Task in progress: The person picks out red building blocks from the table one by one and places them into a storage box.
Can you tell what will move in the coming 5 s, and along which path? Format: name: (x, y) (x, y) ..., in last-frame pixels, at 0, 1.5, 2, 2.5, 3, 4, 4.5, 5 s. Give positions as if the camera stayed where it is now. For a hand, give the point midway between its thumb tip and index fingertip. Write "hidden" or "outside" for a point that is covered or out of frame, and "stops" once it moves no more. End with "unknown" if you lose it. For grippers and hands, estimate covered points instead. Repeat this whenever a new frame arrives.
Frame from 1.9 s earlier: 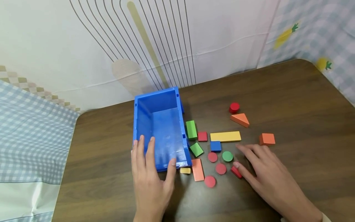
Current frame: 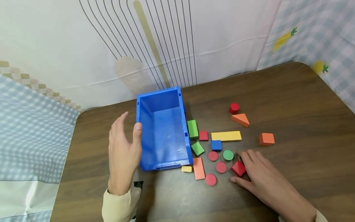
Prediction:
left hand: (135, 118) (141, 100) stops
right hand: (234, 168) (233, 166) (233, 166) (234, 165) (234, 168) (243, 172) (244, 173) (235, 173)

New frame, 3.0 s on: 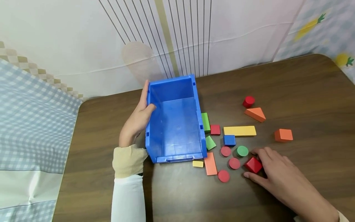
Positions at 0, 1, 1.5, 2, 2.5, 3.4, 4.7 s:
red cube block: (254, 165) (259, 167) (260, 166) (252, 167) (243, 166) (236, 165) (221, 160)
right hand: (248, 165) (258, 170) (259, 171) (250, 171) (242, 169) (238, 169) (223, 163)

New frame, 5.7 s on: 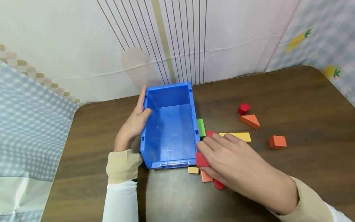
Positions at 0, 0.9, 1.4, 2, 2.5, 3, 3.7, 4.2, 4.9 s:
red cube block: (202, 160) (197, 156) (194, 159) (191, 156) (188, 152) (182, 148) (177, 144) (178, 146) hidden
right hand: (207, 160) (203, 158) (196, 159) (193, 158) (190, 153) (182, 149) (177, 145) (180, 144) (181, 144)

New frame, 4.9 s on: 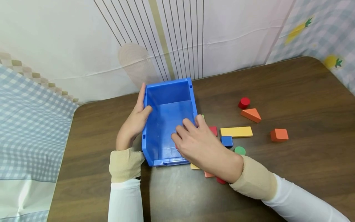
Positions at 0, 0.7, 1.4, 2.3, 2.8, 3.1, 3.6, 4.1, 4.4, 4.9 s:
right hand: (182, 141) (186, 142) (188, 141) (190, 141) (191, 141) (191, 142) (188, 144) (180, 148) (182, 146) (186, 140)

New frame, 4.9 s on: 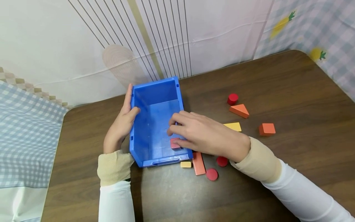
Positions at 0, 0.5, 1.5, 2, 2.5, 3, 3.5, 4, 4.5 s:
right hand: (173, 140) (177, 136) (187, 125) (190, 122) (195, 120) (199, 119) (201, 120) (201, 124) (201, 127)

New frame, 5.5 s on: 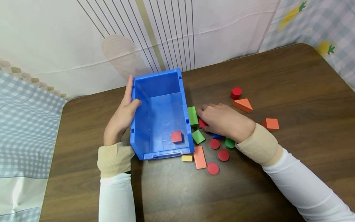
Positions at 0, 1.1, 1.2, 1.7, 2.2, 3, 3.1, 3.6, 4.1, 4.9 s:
red cube block: (203, 123) (205, 121) (205, 121) (204, 120) (204, 118) (206, 118) (206, 118) (203, 117) (202, 118) (194, 117)
right hand: (203, 124) (205, 120) (205, 120) (207, 120) (209, 120) (210, 121) (211, 120) (208, 121) (209, 121) (203, 120)

